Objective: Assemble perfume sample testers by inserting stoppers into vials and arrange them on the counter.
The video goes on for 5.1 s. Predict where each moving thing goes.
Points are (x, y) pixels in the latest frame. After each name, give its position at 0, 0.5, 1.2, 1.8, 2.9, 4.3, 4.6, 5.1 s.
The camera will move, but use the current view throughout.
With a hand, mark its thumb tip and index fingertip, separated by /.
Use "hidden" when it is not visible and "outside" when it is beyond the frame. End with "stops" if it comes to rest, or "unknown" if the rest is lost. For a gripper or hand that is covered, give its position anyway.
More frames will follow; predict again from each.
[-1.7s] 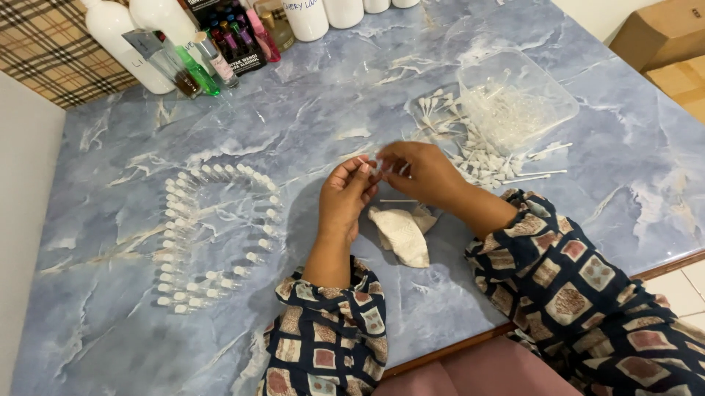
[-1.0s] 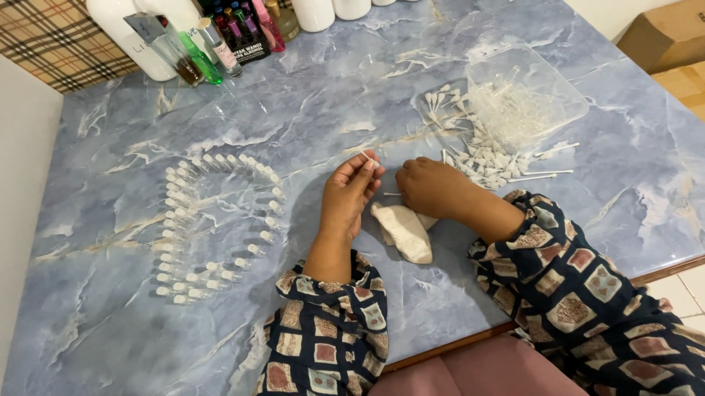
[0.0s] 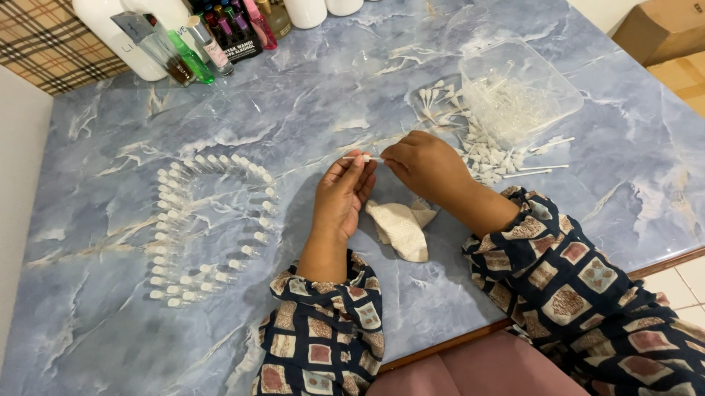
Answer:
white wiping cloth: (401, 229) (401, 229) (401, 229) (401, 229) (384, 177) (397, 191) (408, 210) (402, 227)
thin white cotton swab: (379, 160) (379, 163) (378, 164) (397, 201) stops
translucent stopper with wand: (361, 157) (362, 161) (361, 160) (349, 157) hidden (368, 162) (357, 154) (382, 158)
left hand: (361, 158)/(360, 153) (360, 158)/(359, 154) (359, 158)/(357, 152) (347, 157)/(350, 148) (376, 168)/(374, 155) (377, 165)/(372, 166) (353, 154)/(349, 158) (377, 161)/(373, 153)
right hand: (387, 159)/(386, 156) (388, 163)/(387, 162) (391, 165)/(389, 163) (389, 193)/(385, 181) (374, 160)/(378, 146) (387, 170)/(384, 156) (389, 194)/(390, 184) (383, 163)/(383, 152)

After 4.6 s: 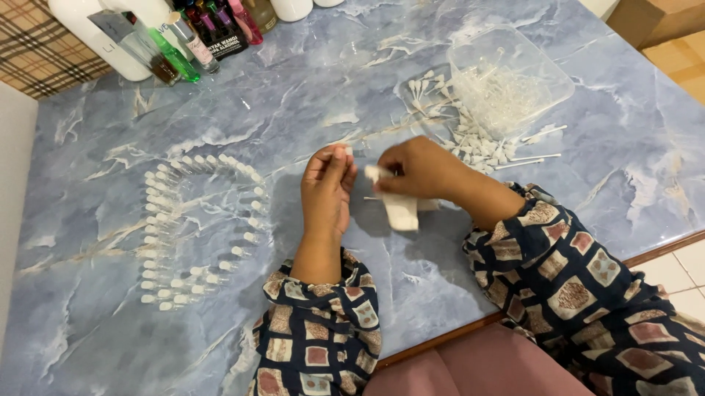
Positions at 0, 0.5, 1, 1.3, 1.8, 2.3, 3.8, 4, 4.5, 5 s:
white wiping cloth: (399, 205) (395, 223) stops
translucent stopper with wand: (346, 150) (371, 152) (374, 133) (372, 140) (376, 141) hidden (364, 132) (368, 135) (374, 123) (368, 126)
left hand: (341, 150)/(337, 154) (366, 155)/(362, 148) (374, 162)/(361, 135) (376, 161)/(369, 150) (375, 160)/(372, 148) (376, 159)/(371, 147) (361, 148)/(354, 134) (369, 149)/(358, 134) stops
right hand: (380, 189)/(381, 178) (372, 158)/(372, 147) (384, 131)/(379, 122) (378, 138)/(372, 131) (384, 140)/(379, 134) (382, 149)/(379, 149) (375, 153)/(363, 116) (372, 142)/(364, 121) (381, 126)/(376, 108) (374, 148)/(367, 115)

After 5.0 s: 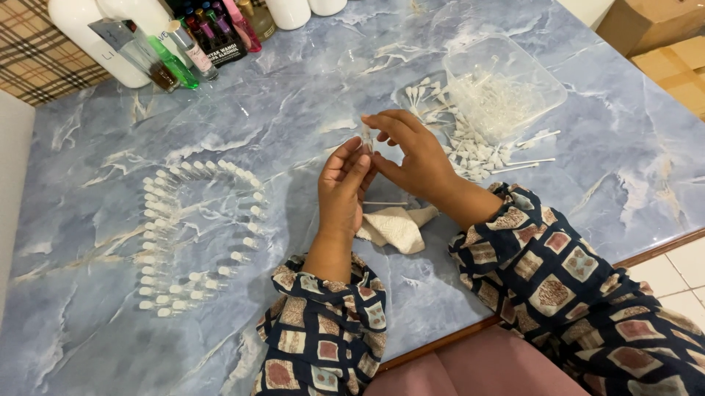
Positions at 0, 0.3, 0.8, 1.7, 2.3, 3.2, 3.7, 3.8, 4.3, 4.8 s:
small clear sample vial: (368, 147) (370, 147) (369, 149) (366, 147) (346, 163) (153, 234) (161, 238) stops
translucent stopper with wand: (366, 132) (369, 135) (367, 138) (362, 134) (344, 147) (147, 228) hidden hidden hidden hidden
left hand: (366, 158)/(357, 140) (348, 153)/(356, 138) (362, 157)/(359, 141) (363, 154)/(356, 139) (351, 174)/(340, 151) (149, 246)/(150, 238) (164, 244)/(162, 241) (164, 245)/(162, 240) (164, 248)/(165, 244) (161, 250)/(161, 244)
right hand: (372, 153)/(365, 121) (371, 150)/(365, 123) (370, 156)/(362, 128) (370, 158)/(362, 127) (348, 162)/(342, 136) (163, 236)/(153, 229) (175, 237)/(168, 230) (175, 236)/(168, 230) (169, 239)/(161, 233) (170, 245)/(160, 235)

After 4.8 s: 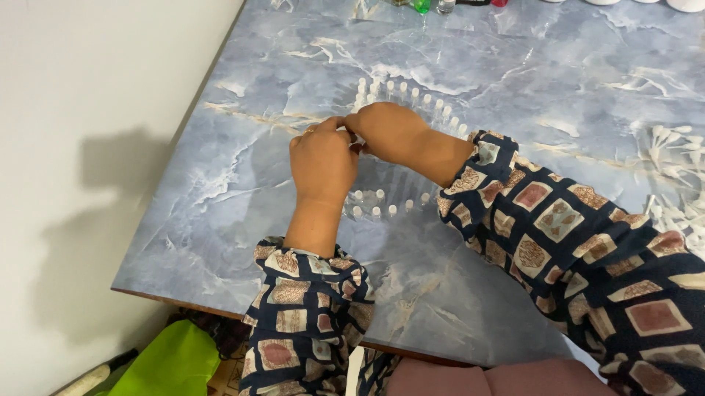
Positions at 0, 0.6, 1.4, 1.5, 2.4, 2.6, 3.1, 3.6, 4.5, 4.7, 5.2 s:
left hand: (350, 151)/(351, 145) (355, 151)/(352, 140) (356, 146)/(353, 139) (357, 146)/(354, 137) (618, 194)/(631, 179) (612, 195)/(616, 168) (608, 206)/(619, 169) (612, 208)/(624, 172) outside outside outside
right hand: (365, 151)/(361, 137) (368, 145)/(362, 131) (370, 146)/(361, 130) (371, 146)/(362, 130) (574, 195)/(574, 179) (570, 198)/(566, 181) (577, 203)/(573, 189) (589, 203)/(581, 192) outside outside outside

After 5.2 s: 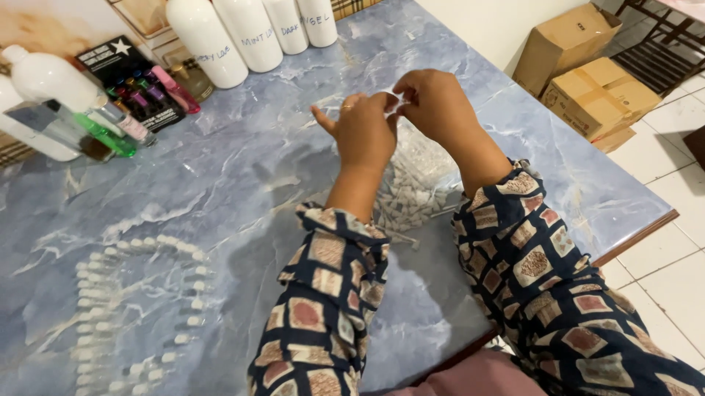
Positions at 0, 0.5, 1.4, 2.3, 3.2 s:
small clear vial with stopper: (394, 105) (311, 181) (297, 201) stops
left hand: (397, 117)/(392, 109) (316, 189)/(314, 184) (292, 207)/(295, 192) (297, 211)/(295, 193) (303, 214)/(293, 195)
right hand: (403, 111)/(400, 92) (317, 183)/(312, 174) (302, 210)/(292, 189) (301, 212)/(291, 192) (302, 213)/(289, 197)

